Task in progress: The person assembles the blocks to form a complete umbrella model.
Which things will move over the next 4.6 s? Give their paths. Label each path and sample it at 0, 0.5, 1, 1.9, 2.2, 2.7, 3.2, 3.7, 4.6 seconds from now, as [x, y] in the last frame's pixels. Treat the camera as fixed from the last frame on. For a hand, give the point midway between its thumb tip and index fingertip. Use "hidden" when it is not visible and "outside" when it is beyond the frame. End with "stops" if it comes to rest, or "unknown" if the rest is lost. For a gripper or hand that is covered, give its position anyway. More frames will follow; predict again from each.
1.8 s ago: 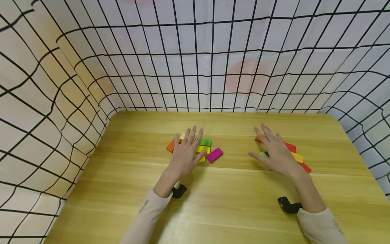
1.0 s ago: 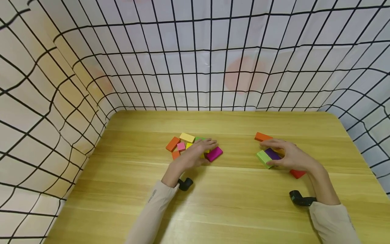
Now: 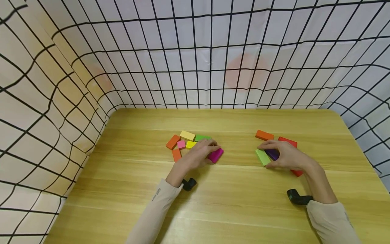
magenta block: [216, 155] [216, 157] [217, 158] [221, 160] [221, 160] [224, 163] [228, 171] stops
light green block: [263, 157] [259, 154] [255, 154] [246, 152] [247, 152] [244, 150] [232, 148] [230, 150] [230, 152]
left hand: [220, 155] [221, 157] [222, 158] [226, 160] [224, 160] [228, 163] [231, 170] [231, 170] [230, 167]
right hand: [263, 158] [259, 155] [255, 154] [246, 154] [248, 153] [246, 150] [234, 149] [234, 149] [237, 147]

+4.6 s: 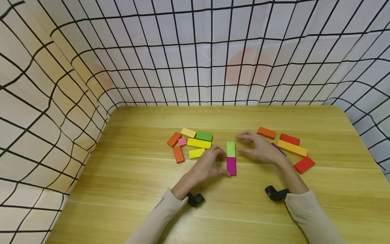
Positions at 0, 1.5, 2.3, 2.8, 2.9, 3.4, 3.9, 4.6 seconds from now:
magenta block: [232, 167] [232, 166] [231, 166] [231, 162] [231, 160] [230, 156] stops
light green block: [231, 149] [231, 149] [231, 149] [230, 145] [230, 144] [229, 141] stops
short orange block: [266, 133] [256, 137] [253, 144] [243, 154] [242, 158] [238, 169] [237, 174] [235, 174]
left hand: [231, 165] [233, 162] [234, 161] [233, 158] [233, 156] [232, 153] [232, 153] unknown
right hand: [239, 144] [258, 137] [253, 144] [243, 155] [242, 158] [237, 170] [238, 173] [241, 174]

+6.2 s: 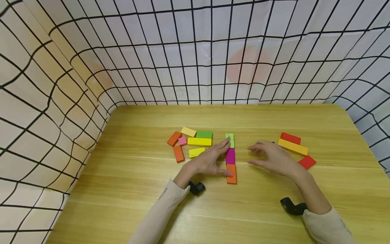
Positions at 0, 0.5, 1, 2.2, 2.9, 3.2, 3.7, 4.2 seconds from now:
magenta block: [231, 158] [231, 160] [232, 162] [232, 166] stops
light green block: [231, 142] [231, 144] [232, 146] [232, 149] stops
short orange block: [232, 176] [232, 179] [232, 181] [232, 185] stops
long amber block: [293, 147] [290, 145] [290, 145] [286, 145] stops
right hand: [250, 157] [288, 144] [291, 145] [285, 145] stops

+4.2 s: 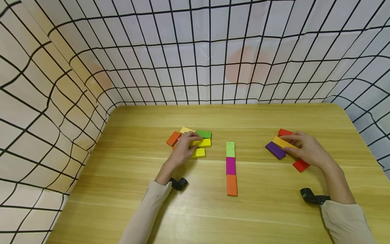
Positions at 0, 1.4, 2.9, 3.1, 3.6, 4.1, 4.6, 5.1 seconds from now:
long yellow block: [201, 143] [203, 142] [220, 137] stops
long amber block: [284, 144] [284, 144] [284, 143] [284, 143] [269, 138] [246, 139] [242, 139] [241, 138]
left hand: [203, 143] [205, 142] [222, 137] stops
right hand: [283, 143] [282, 143] [281, 143] [282, 142] [267, 137] [245, 137] [241, 138] [239, 139]

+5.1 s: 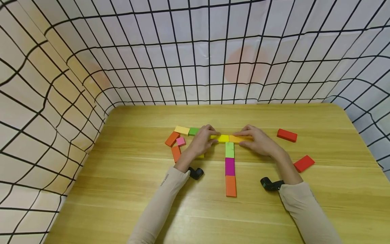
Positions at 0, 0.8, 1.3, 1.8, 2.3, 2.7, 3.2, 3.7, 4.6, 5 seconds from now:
dark purple block: [275, 152] [275, 152] [275, 152] [275, 152] [274, 152] [274, 151] [273, 151] [270, 145] [259, 136] [257, 134]
left hand: [222, 138] [222, 139] [228, 140] [237, 163] unknown
right hand: [239, 139] [238, 140] [244, 136] [263, 133] [270, 149] [268, 143] [273, 149] [270, 145] [262, 135] [259, 135]

